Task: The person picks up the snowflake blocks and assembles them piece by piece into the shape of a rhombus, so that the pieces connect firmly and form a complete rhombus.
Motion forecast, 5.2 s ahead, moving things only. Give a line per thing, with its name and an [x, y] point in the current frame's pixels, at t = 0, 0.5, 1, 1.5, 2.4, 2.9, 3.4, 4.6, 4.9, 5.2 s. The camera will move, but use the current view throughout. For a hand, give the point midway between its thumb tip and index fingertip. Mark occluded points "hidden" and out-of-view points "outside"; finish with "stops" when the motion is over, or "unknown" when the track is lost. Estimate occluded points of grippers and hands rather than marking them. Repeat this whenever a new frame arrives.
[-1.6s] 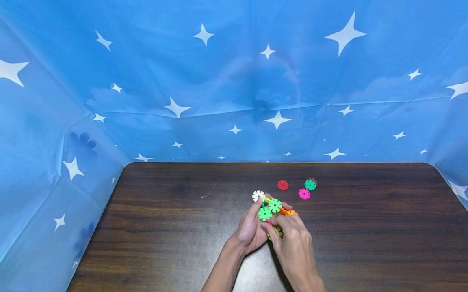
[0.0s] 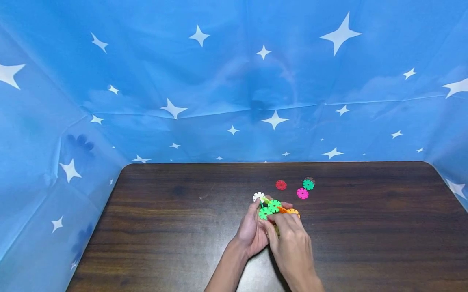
multicolored snowflake block assembly: [272, 211] [266, 214] [268, 219] [261, 210] [258, 207] [257, 207] [258, 208] [252, 202] stops
blue snowflake block: hidden [296, 228] [298, 232] [297, 226] [270, 228] [262, 229] [259, 231] [263, 220] [260, 217] [259, 217]
light green snowflake block: hidden [264, 243] [261, 250] [262, 240] [261, 235] [257, 236] [254, 238] [257, 235] [266, 225] [275, 223]
left hand: [261, 196] [253, 191] [259, 198] [249, 189] [244, 187] [245, 189] [247, 191] [237, 186] [234, 185] [232, 184]
right hand: [258, 215] [295, 197] [287, 225] [287, 219] [264, 224] [258, 227] [255, 230] [253, 233] [258, 223] [266, 218]

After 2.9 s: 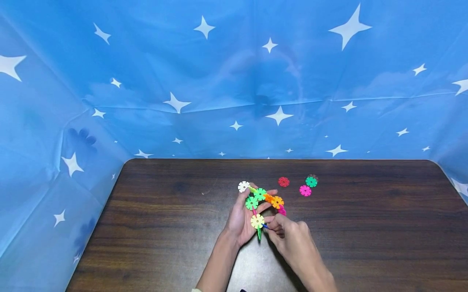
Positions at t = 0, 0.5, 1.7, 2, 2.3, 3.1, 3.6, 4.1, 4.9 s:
multicolored snowflake block assembly: [260, 204] [261, 205] [254, 198] [252, 197] [251, 197] [253, 199] [253, 200] [249, 199] [254, 200]
blue snowflake block: [265, 225] [262, 228] [266, 217] [263, 214] [262, 213] [261, 217] [260, 219] [257, 216] [261, 218]
light green snowflake block: [259, 233] [256, 234] [260, 231] [268, 222] [277, 219] [273, 219] [269, 221] [267, 217] [271, 221]
pink snowflake block: [306, 191] [306, 191] [306, 191] [306, 191] [306, 191] [306, 191] [306, 191] [306, 191] [307, 206]
left hand: [248, 185] [249, 187] [240, 182] [236, 182] [235, 181] [238, 181] [239, 183] [233, 180] [237, 180]
right hand: [261, 224] [257, 226] [255, 229] [261, 219] [268, 214] [264, 213] [261, 213] [282, 204] [291, 199]

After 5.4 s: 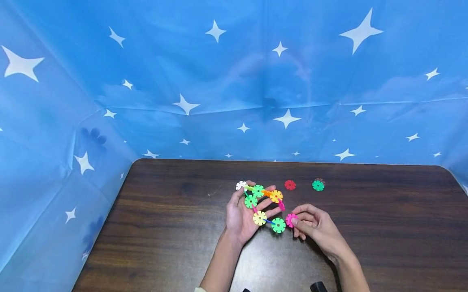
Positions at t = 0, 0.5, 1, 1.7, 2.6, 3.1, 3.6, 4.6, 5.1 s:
pink snowflake block: [292, 220] [289, 215] [288, 213] [287, 210] [286, 207] [283, 204] [283, 204] [283, 207] [284, 210]
teal green snowflake block: [318, 185] [318, 185] [318, 185] [315, 187] [300, 212] [293, 213] [293, 212] [291, 214] [290, 218]
right hand: [282, 211] [280, 208] [280, 207] [302, 190] [288, 206] [284, 210] [284, 209] [281, 209] [278, 213]

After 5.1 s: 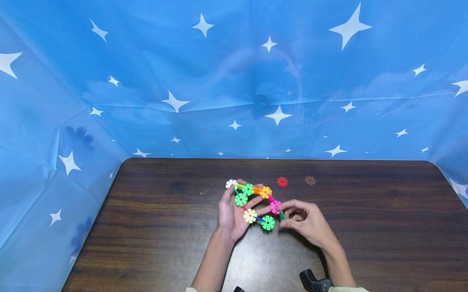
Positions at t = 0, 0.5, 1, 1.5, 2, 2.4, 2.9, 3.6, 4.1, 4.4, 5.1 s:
multicolored snowflake block assembly: [253, 201] [253, 203] [253, 203] [252, 203] [249, 198] [246, 195] [245, 194] [245, 195] [243, 197] stops
blue snowflake block: [259, 219] [258, 221] [258, 220] [259, 219] [256, 212] [253, 209] [252, 208] [253, 209] [247, 213] stops
light green snowflake block: [268, 223] [267, 225] [267, 224] [268, 223] [264, 214] [262, 210] [262, 208] [262, 209] [256, 213] stops
pink snowflake block: [276, 207] [276, 208] [275, 207] [274, 206] [271, 196] [267, 191] [266, 190] [267, 190] [265, 192] stops
teal green snowflake block: [282, 215] [283, 216] [281, 215] [282, 211] [280, 202] [276, 197] [275, 196] [276, 197] [274, 199] [273, 200] [271, 197]
red snowflake block: [282, 182] [282, 182] [282, 182] [282, 182] [282, 182] [277, 200] [277, 209] [274, 208] [269, 212] [266, 213] [264, 214]
left hand: [234, 181] [235, 181] [235, 182] [235, 183] [227, 180] [223, 179] stops
right hand: [270, 210] [271, 210] [269, 208] [269, 204] [279, 187] [267, 197] [265, 205] [264, 205] [259, 209] stops

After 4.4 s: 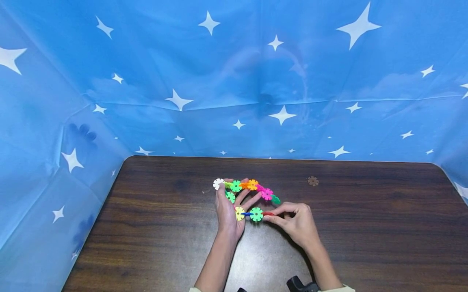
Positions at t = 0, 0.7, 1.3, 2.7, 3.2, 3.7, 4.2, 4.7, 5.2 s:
brown snowflake block: [313, 181] [313, 181] [308, 185] [286, 204] stops
right hand: [259, 210] [259, 209] [292, 187] [277, 197] [277, 197] [277, 197] [278, 197] [278, 196] [278, 193]

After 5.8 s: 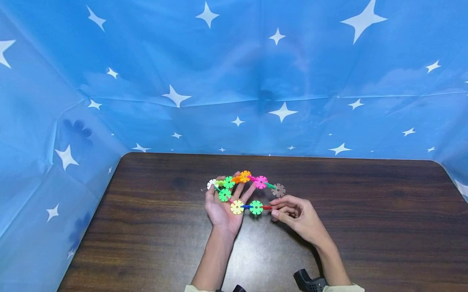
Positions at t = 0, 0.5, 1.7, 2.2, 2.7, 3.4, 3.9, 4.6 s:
pink snowflake block: [260, 182] [268, 187] [263, 194] [260, 197] [259, 200] [260, 200] stops
teal green snowflake block: [270, 186] [276, 192] [271, 201] [269, 205] [266, 209] [268, 208] [267, 208] [271, 206]
brown snowflake block: [279, 191] [285, 198] [278, 209] [276, 213] [273, 216] [273, 215] [274, 216] [278, 213]
right hand: [265, 203] [271, 191] [268, 199] [265, 202] [262, 209] [264, 208] [260, 210] [265, 207]

